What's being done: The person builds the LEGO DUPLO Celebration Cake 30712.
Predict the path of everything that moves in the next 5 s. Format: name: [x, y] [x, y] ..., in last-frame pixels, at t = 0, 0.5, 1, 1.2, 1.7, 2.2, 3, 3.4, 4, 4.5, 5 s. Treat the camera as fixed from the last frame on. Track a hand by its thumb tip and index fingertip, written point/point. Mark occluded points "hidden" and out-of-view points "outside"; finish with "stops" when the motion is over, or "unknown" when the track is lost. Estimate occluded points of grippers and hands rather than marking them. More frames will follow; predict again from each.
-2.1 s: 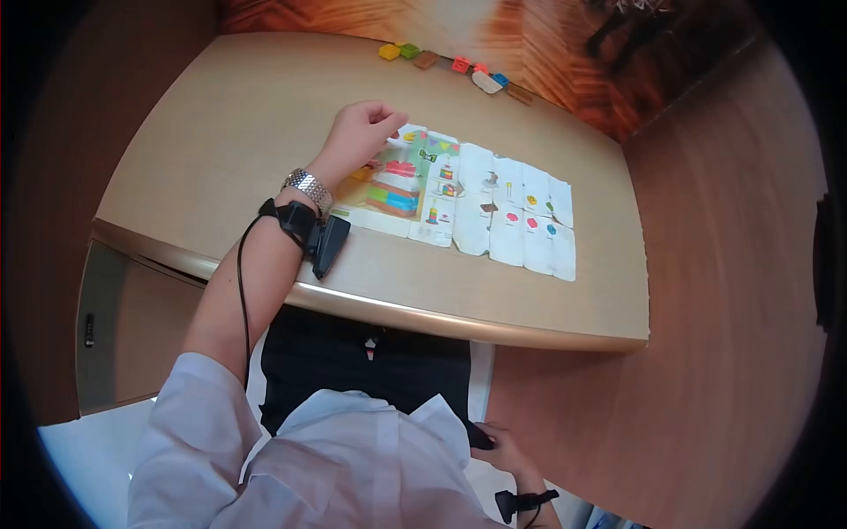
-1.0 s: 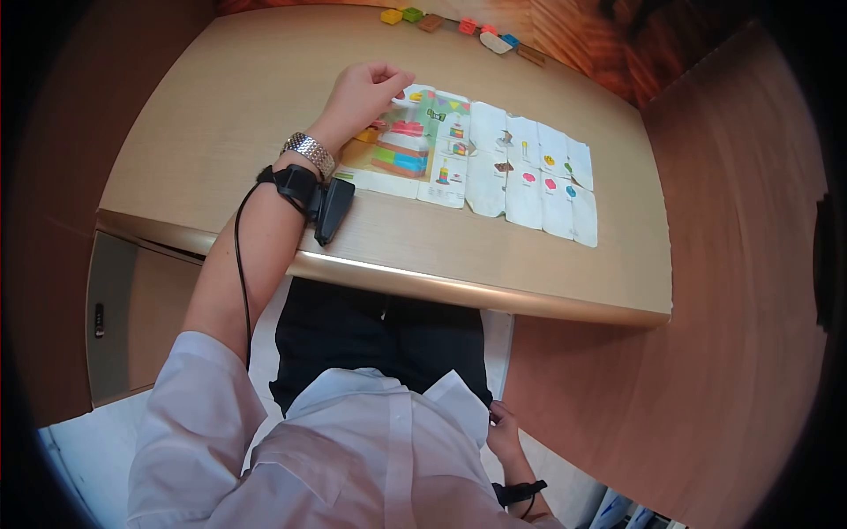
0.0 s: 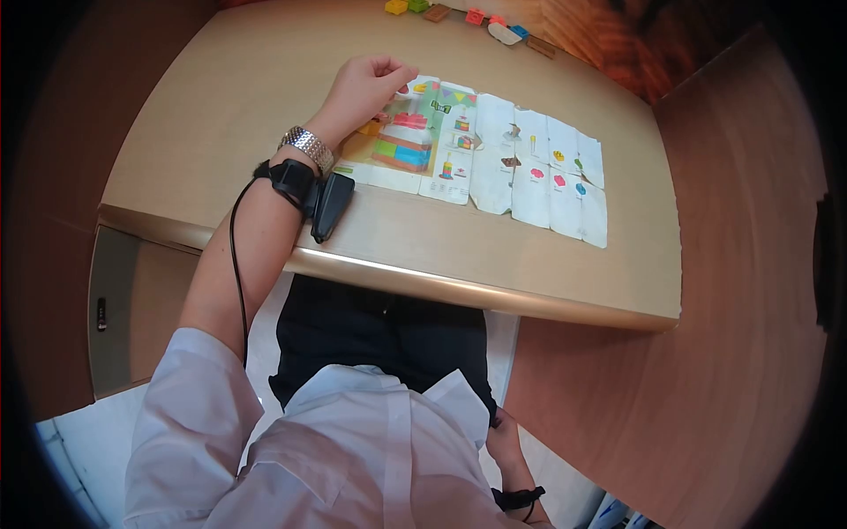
right hand: [472, 418]/[474, 406] [483, 418]/[484, 411] [492, 416]/[499, 399] [503, 405]/[506, 389] [493, 53]/[486, 60] [475, 90]/[473, 96] stops

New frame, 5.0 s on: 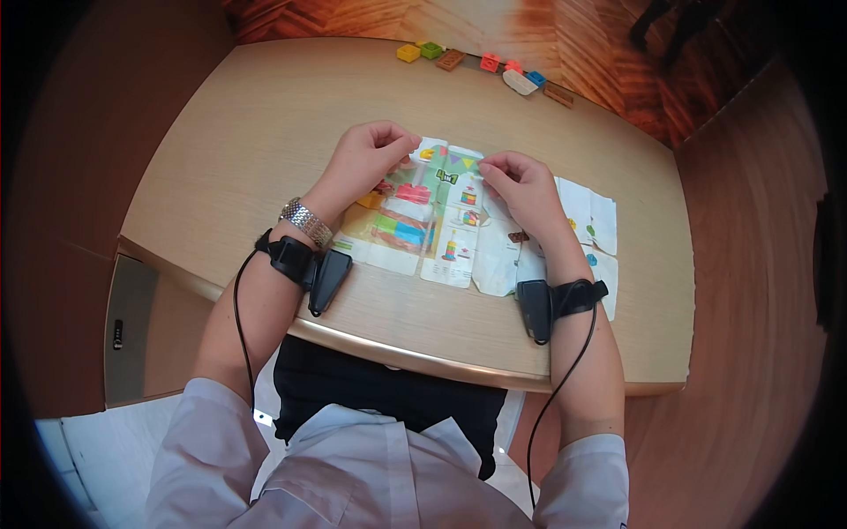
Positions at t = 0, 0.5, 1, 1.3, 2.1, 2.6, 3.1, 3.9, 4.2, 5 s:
yellow square brick: [408, 53] [408, 53] [408, 53] [408, 53] [408, 53] [403, 58] [432, 108] [409, 230] [413, 237] [414, 246]
left hand: [418, 136]/[413, 149] [417, 136]/[413, 149] [405, 140]/[399, 152] [403, 136]/[397, 149] [409, 157]/[398, 166] [405, 158]/[394, 167] [404, 158]/[393, 168] [403, 147]/[400, 158] [400, 139]/[398, 151] [411, 267]/[400, 234]
right hand: [481, 164]/[479, 166] [479, 165]/[478, 167] [481, 165]/[480, 167] [481, 168]/[480, 170] [463, 173]/[465, 171] [410, 67]/[402, 41] [425, 119]/[423, 97] [419, 244]/[405, 205] [422, 248]/[425, 221] [430, 263]/[419, 220]

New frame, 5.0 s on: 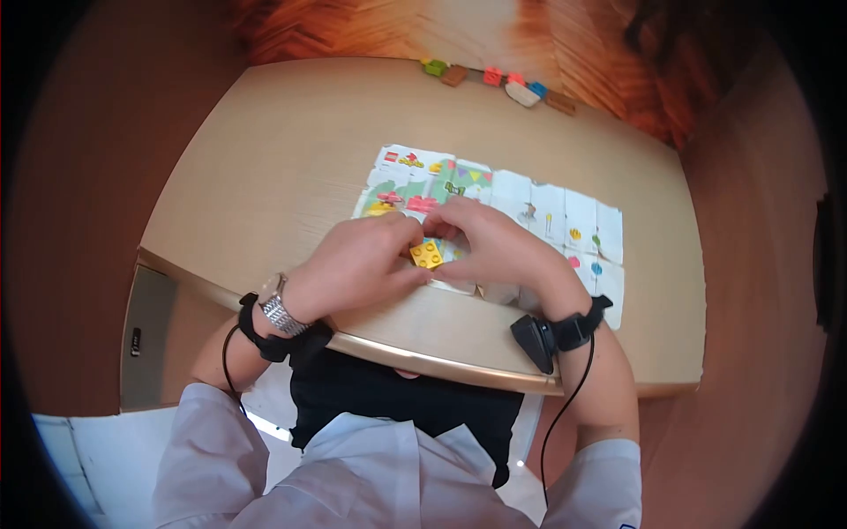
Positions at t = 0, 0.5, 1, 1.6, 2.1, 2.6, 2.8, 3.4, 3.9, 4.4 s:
yellow square brick: [425, 254] [377, 298] [376, 298] [367, 299] [364, 300] [368, 301] [368, 301] [370, 301] [374, 308] [377, 307]
coral square brick: [492, 77] [492, 77] [492, 77] [492, 77] [473, 91] [448, 111] stops
coral flower piece: [516, 79] [516, 79] [516, 79] [516, 79] [516, 79] [516, 79] [513, 78] [448, 124] [371, 297] [376, 293]
left hand: [423, 274]/[411, 243] [368, 310]/[369, 281] [371, 312]/[376, 278] [356, 313]/[372, 279] [355, 313]/[364, 282] [362, 315]/[372, 282] [360, 313]/[369, 283] [366, 315]/[373, 282] [369, 312]/[368, 288] [372, 312]/[376, 285]
right hand: [441, 270]/[429, 230] [434, 246]/[427, 232] [434, 215]/[432, 204] [529, 80]/[535, 65] [466, 98]/[471, 86] [465, 102]/[476, 85] [498, 85]/[509, 68] [441, 136]/[438, 117] [384, 307]/[367, 293] [392, 305]/[372, 289]

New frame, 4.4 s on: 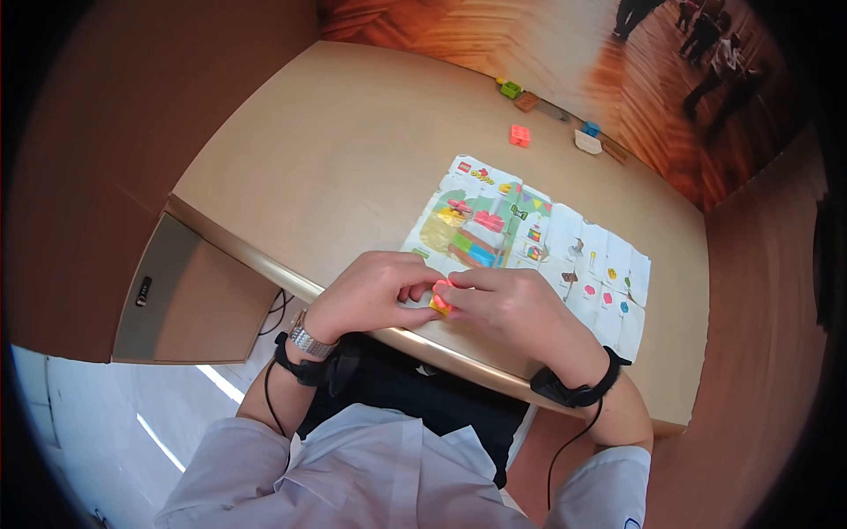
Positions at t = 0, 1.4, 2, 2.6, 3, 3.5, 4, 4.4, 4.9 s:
yellow square brick: [438, 307] [435, 304] [404, 281] [375, 251] [357, 232] stops
coral flower piece: [443, 294] [444, 296] [398, 266] [371, 237] [353, 217] stops
brown studded plate: [525, 101] [525, 101] [525, 101] [525, 101] [525, 101] [525, 101] [527, 100] [548, 159] [525, 293]
left hand: [432, 311]/[439, 286] [431, 307]/[440, 280] [392, 283]/[401, 254] [439, 264]/[457, 225] [524, 247]/[512, 237] [522, 251]/[513, 242] [523, 249]/[515, 239] [530, 216]/[522, 212] [533, 175]/[526, 174]
right hand: [457, 308]/[444, 290] [453, 310]/[449, 288] [530, 228]/[539, 203] [528, 237]/[537, 210] [532, 237]/[538, 208] [548, 208]/[550, 183] [539, 127]/[520, 95] [557, 160]/[546, 146] [534, 308]/[531, 278]

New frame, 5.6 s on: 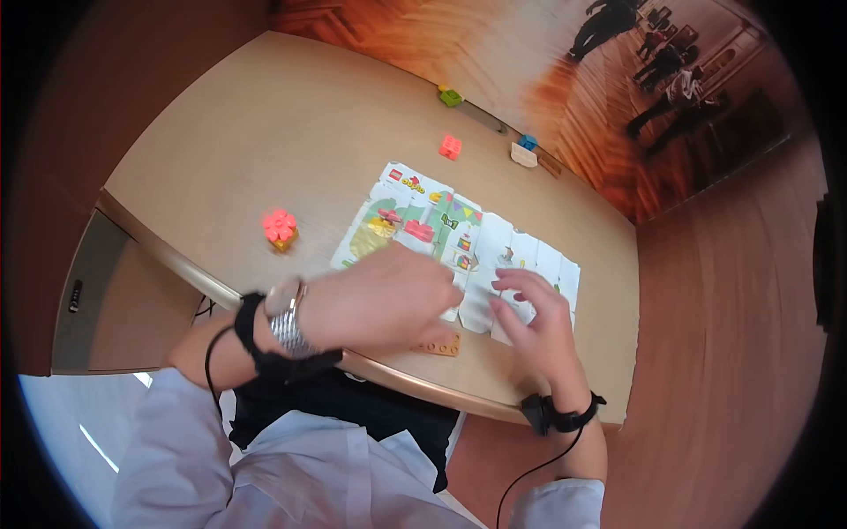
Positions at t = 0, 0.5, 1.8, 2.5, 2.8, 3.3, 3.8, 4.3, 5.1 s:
lime green square brick: [450, 97] [450, 97] [445, 292] [445, 309] [433, 324] [428, 327] [430, 330] [418, 343] [418, 344]
left hand: [436, 335]/[438, 303] [414, 355]/[419, 329] [420, 347]/[421, 311] [416, 344]/[428, 271] [419, 347]/[428, 276] [420, 341]/[429, 299] [426, 344]/[435, 303] [413, 352]/[430, 328] [404, 355]/[435, 325]
right hand: [495, 300]/[500, 282] [457, 127]/[455, 101] [452, 292]/[428, 264] [440, 329]/[447, 288] [431, 344]/[438, 313] [433, 346]/[434, 311] [455, 296]/[453, 286] [468, 256]/[467, 245] [523, 130]/[532, 127]

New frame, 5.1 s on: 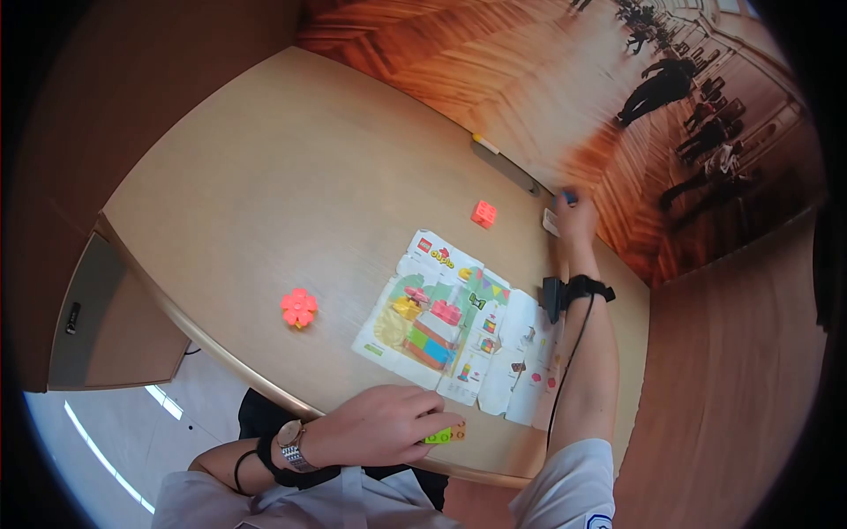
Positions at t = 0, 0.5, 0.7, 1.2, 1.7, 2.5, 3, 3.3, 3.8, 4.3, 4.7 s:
lime green square brick: [438, 434] [438, 428] [441, 420] stops
blue square brick: [570, 198] [540, 361] [501, 408] [474, 421] [468, 420] stops
left hand: [424, 442]/[456, 419] [427, 441]/[456, 411] [429, 434]/[457, 404] [433, 427]/[456, 398] stops
right hand: [556, 192]/[564, 188] [521, 374]/[538, 324] [488, 423]/[484, 381] [475, 429]/[475, 405] [467, 432]/[473, 408] [500, 380]/[501, 365] [493, 291]/[511, 242] [465, 281]/[471, 243] [477, 311]/[484, 301] [526, 290]/[528, 284] [572, 314]/[579, 316]

